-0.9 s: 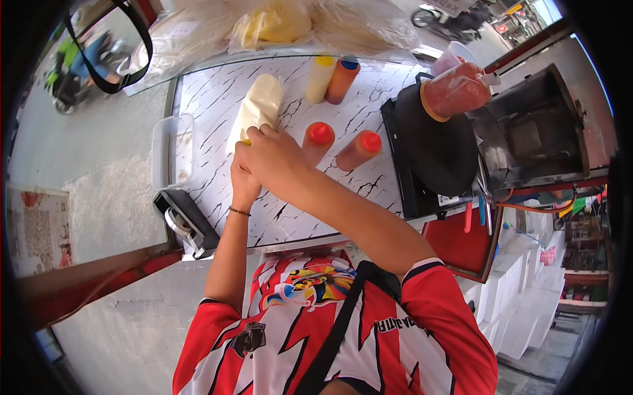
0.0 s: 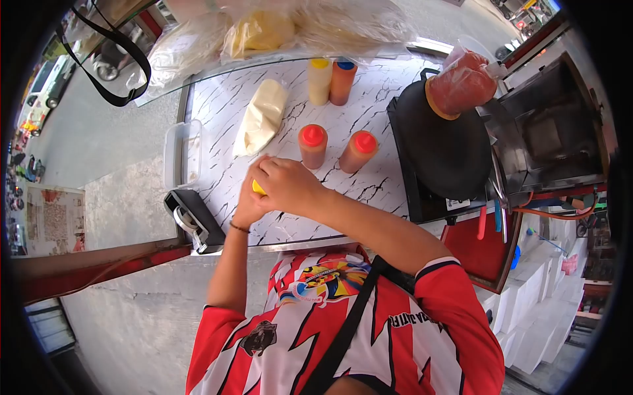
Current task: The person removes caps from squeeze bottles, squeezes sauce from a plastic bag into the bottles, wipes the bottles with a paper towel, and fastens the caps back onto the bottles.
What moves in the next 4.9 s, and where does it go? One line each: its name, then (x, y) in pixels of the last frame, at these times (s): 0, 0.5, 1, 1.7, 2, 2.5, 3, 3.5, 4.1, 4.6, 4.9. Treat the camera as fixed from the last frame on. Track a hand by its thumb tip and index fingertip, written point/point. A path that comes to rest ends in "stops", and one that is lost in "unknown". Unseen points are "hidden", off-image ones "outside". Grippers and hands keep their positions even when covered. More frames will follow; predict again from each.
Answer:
yellow-capped squeeze bottle of red sauce: (259, 185) (286, 190) (243, 152) (248, 73) (250, 60) (248, 57) hidden hidden hidden hidden hidden
red-capped squeeze bottle of sauce: (313, 146) (313, 146) (313, 146) (313, 146) (313, 146) (313, 146) (313, 146) (313, 146) (267, 114) (272, 68) hidden
left hand: (281, 194)/(260, 164) (305, 204)/(289, 174) (264, 155)/(242, 132) (245, 61)/(234, 58) (237, 64)/(228, 59) (239, 65)/(232, 61) (230, 69)/(225, 70) (247, 275)/(247, 256) (282, 127)/(265, 99) (270, 63)/(265, 58) (278, 57)/(272, 50)
right hand: (257, 192)/(262, 179) (284, 201)/(289, 183) (327, 217)/(328, 199) (366, 250)/(370, 242) (356, 254)/(359, 247) (359, 263)/(362, 257) (367, 256)/(369, 250) (376, 239)/(377, 234) (366, 242)/(367, 238) (349, 227)/(365, 202) (349, 190)/(378, 168)

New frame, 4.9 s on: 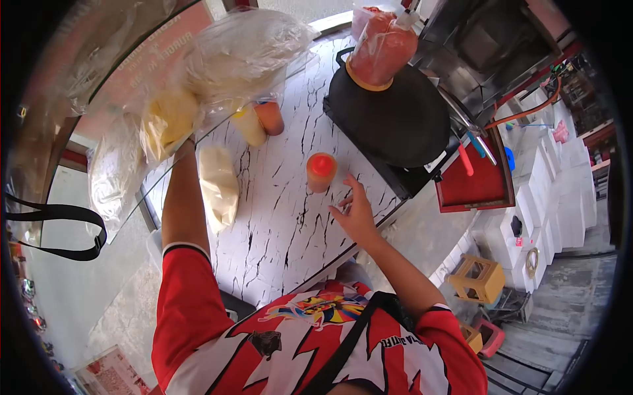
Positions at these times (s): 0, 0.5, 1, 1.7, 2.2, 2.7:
red-capped squeeze bottle of sauce: (320, 172) (309, 165) (249, 136) stops
yellow-capped squeeze bottle of mayonnaise: (248, 124) (245, 131) (239, 174) (235, 153) stops
plastic bag of mayonnaise: (219, 186) (219, 186) (219, 186) (217, 183) (253, 211) (367, 266)
left hand: (200, 118)/(191, 115) (260, 138)/(240, 126) (257, 181)/(234, 169) (244, 199)/(214, 187) (252, 213)/(251, 228) (322, 270)/(338, 275)
right hand: (331, 211)/(345, 176) (305, 186)/(311, 166) (258, 158)/(264, 140) (351, 233)/(341, 219) (359, 253)/(351, 237) (403, 272)/(410, 260)

